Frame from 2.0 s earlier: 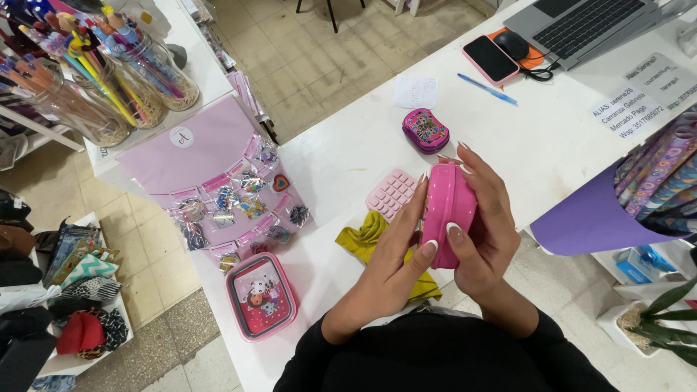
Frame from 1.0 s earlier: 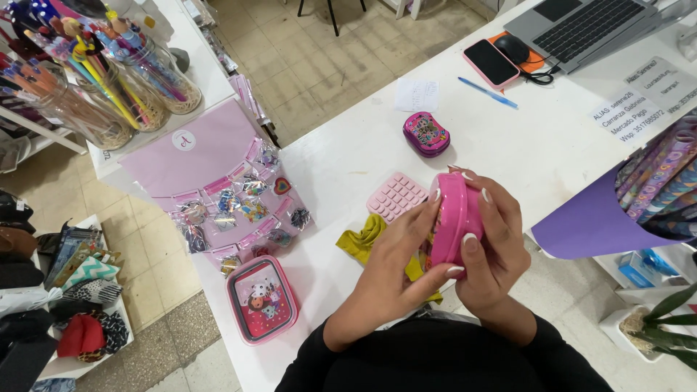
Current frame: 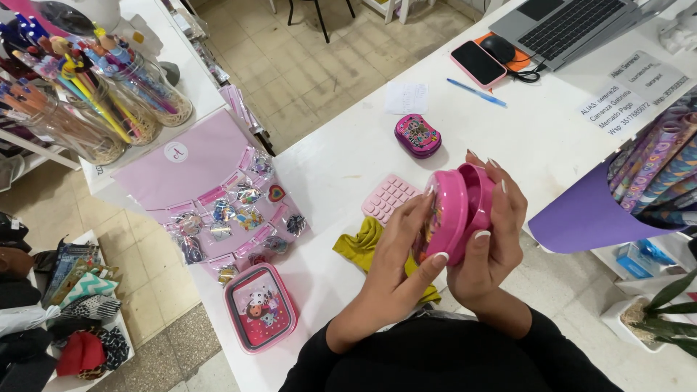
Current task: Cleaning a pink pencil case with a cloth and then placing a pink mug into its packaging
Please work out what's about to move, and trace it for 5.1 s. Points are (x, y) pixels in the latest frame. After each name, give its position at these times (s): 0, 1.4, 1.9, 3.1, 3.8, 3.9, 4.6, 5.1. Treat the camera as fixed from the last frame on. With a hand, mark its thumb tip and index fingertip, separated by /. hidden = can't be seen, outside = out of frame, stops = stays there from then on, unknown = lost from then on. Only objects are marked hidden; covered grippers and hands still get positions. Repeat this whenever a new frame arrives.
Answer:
pink oval pencil case: (455, 213) (450, 234) (445, 220) (413, 220) (402, 205) (423, 186) (419, 198) (420, 213)
left hand: (442, 255)/(432, 195) (449, 296)/(439, 209) (446, 275)/(432, 207) (408, 252)/(380, 187) (397, 238)/(376, 192) (412, 239)/(384, 184) (400, 238)/(380, 181) (415, 236)/(398, 182)
right hand: (483, 232)/(488, 184) (482, 217)/(462, 175) (502, 184)/(451, 176) (414, 252)/(432, 189) (410, 246)/(410, 203) (420, 231)/(420, 202) (425, 223)/(454, 161) (411, 234)/(428, 195)

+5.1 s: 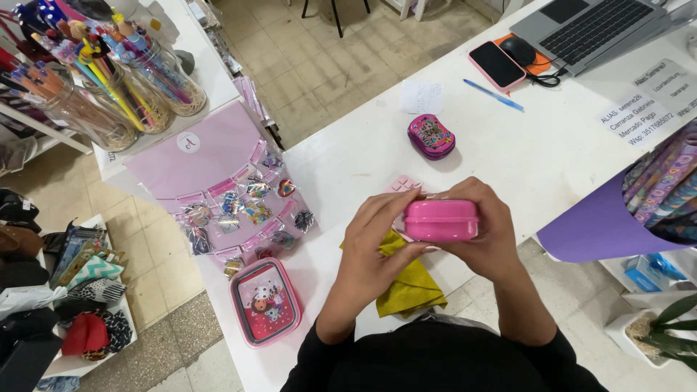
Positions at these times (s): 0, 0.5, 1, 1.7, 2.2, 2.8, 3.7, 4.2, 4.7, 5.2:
pink oval pencil case: (441, 220) (435, 232) (478, 230) (480, 191) (477, 179) (488, 177) stops
left hand: (432, 242)/(418, 187) (450, 267)/(445, 210) (504, 257)/(509, 217) (481, 227)/(491, 186) (488, 220)/(490, 175) (370, 308)/(328, 279) outside outside unknown
right hand: (426, 239)/(445, 200) (439, 249)/(453, 209) (480, 262)/(488, 191) (497, 203)/(497, 163) (488, 204)/(491, 164) (367, 330)/(340, 271) outside outside unknown

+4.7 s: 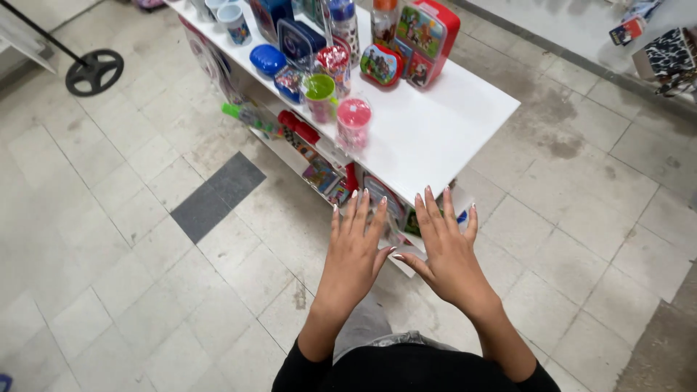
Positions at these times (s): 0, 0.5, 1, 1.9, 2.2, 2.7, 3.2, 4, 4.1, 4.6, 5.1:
pink cartoon mug: (353, 123) (354, 124) (391, 131) outside outside outside hidden outside outside outside outside
clear plastic bag: (353, 127) (353, 127) (394, 129) outside outside outside hidden outside outside outside outside
left hand: (393, 249)/(384, 200) (340, 124)/(332, 80) (365, 100)/(369, 59) outside outside unknown
right hand: (393, 255)/(414, 198) (339, 135)/(357, 82) (369, 121)/(404, 91) outside outside outside unknown

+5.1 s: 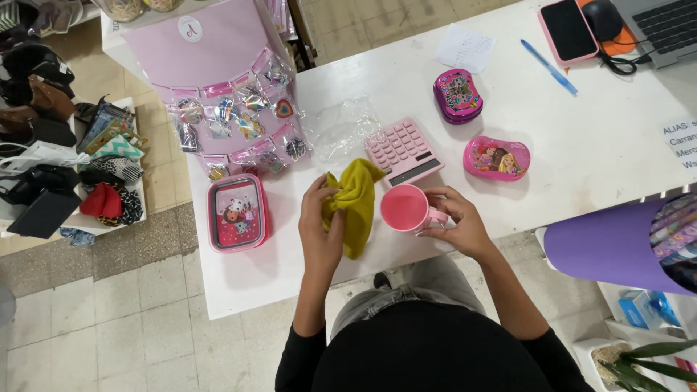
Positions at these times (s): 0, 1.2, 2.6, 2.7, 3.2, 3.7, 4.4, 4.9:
pink cartoon mug: (406, 209) outside outside outside outside outside outside outside
yellow-green cloth: (352, 204) (640, 232) outside outside outside outside outside (675, 226)
left hand: (340, 205)/(336, 190) outside outside outside outside outside outside outside
right hand: (418, 235)/(436, 226) outside outside outside outside outside outside outside

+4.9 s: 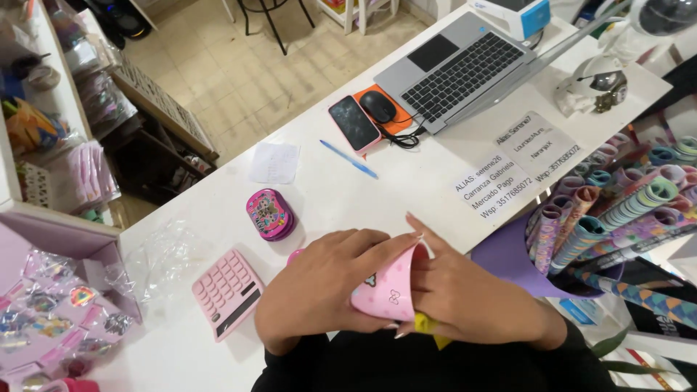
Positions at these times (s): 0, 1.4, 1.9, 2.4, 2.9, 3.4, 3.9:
pink cartoon mug: (390, 283) (367, 297) (363, 274) (370, 265) (362, 284) (365, 270) (370, 281)
yellow-green cloth: (430, 328) (435, 334) (421, 307) (415, 316) (435, 251) (420, 318) (425, 264)
left hand: (407, 330)/(417, 238) (358, 346)/(394, 255) (377, 315)/(371, 228) (386, 281)/(390, 235) (377, 341)/(380, 226) (385, 300)/(392, 242) (387, 315)/(388, 249)
right hand: (393, 324)/(379, 304) (412, 330)/(398, 313) (389, 306)/(377, 297) (388, 293)/(378, 289) (397, 301)/(391, 299) (389, 299)/(377, 295) (388, 292)/(393, 294)

